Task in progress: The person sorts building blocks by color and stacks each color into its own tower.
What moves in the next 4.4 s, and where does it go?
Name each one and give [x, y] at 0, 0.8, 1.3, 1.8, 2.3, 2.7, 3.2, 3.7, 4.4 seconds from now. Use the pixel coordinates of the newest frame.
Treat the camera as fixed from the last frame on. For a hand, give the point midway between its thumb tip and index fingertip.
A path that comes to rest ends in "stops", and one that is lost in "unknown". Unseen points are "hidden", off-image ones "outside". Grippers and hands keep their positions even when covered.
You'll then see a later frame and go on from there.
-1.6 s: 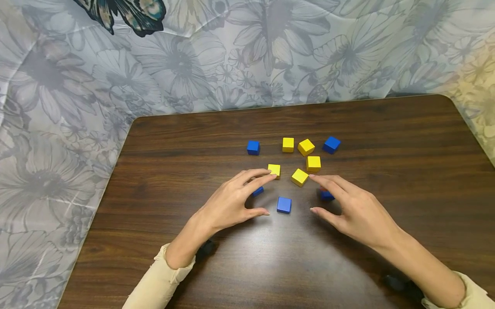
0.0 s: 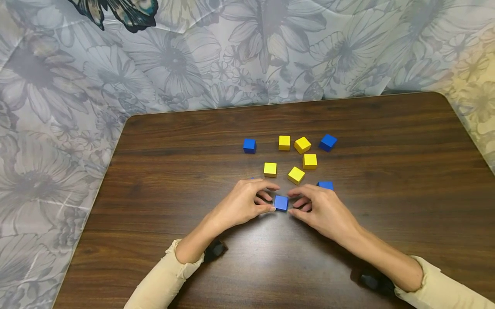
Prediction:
blue cube block: [281, 203] [281, 204] [281, 203] [279, 202] [271, 203] [264, 205] [252, 205] [248, 205] [244, 205]
left hand: [285, 200] [285, 204] [284, 204] [282, 203] [274, 204] [266, 206] [254, 207] [250, 207] [246, 207]
right hand: [296, 205] [291, 206] [290, 205] [289, 205] [282, 207] [276, 208] [262, 208] [258, 208] [254, 208]

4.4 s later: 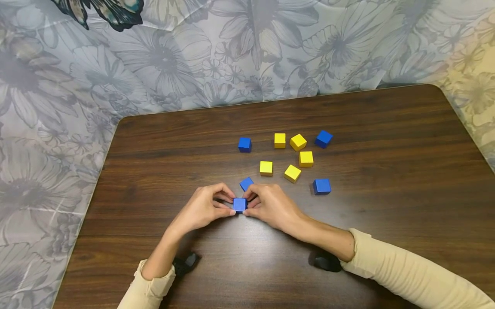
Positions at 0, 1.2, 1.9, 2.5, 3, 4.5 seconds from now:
right hand: [250, 208] [253, 209] [261, 194] [260, 185] [257, 183] [259, 188]

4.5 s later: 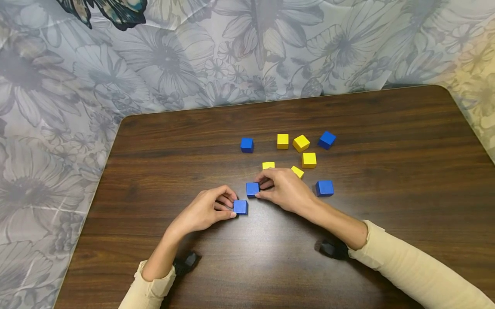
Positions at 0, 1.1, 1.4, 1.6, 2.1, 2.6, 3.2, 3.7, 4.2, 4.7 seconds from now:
blue cube block: [252, 190] [253, 203] stops
right hand: [262, 190] [264, 205] [263, 207] [263, 208] [263, 209] [263, 209] [262, 205] [269, 194] [283, 185] [297, 181]

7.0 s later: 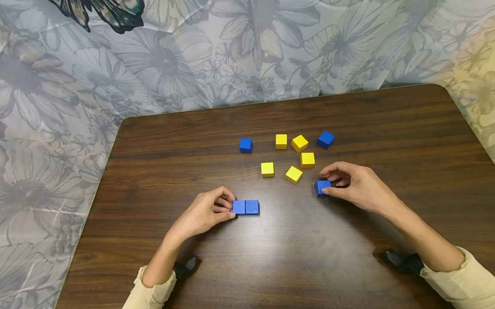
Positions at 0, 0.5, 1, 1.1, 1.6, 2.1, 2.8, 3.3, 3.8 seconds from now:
blue cube block: [323, 188] [322, 188] [323, 188] [322, 188] [320, 187] [314, 182] [296, 183] [278, 185] [268, 189]
right hand: [330, 183] [330, 188] [332, 189] [332, 189] [328, 188] [323, 183] [304, 184] [288, 187] [277, 193]

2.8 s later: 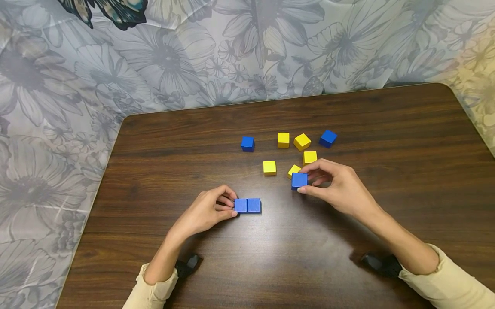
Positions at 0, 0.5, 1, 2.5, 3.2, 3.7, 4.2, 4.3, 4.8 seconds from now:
blue cube block: [299, 181] [281, 184] [271, 188] [244, 196] [240, 201] stops
right hand: [307, 183] [290, 186] [280, 192] [252, 200] [248, 206] stops

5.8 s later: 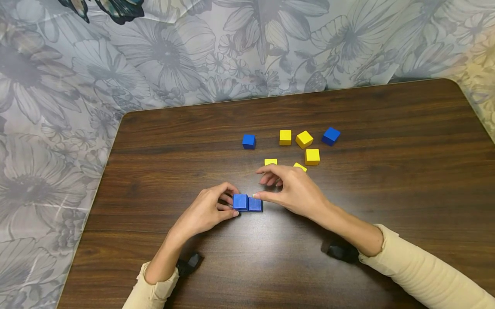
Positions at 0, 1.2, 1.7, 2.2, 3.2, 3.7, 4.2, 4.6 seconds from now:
right hand: [262, 185] [296, 160] [310, 151] [323, 146] [340, 134] stops

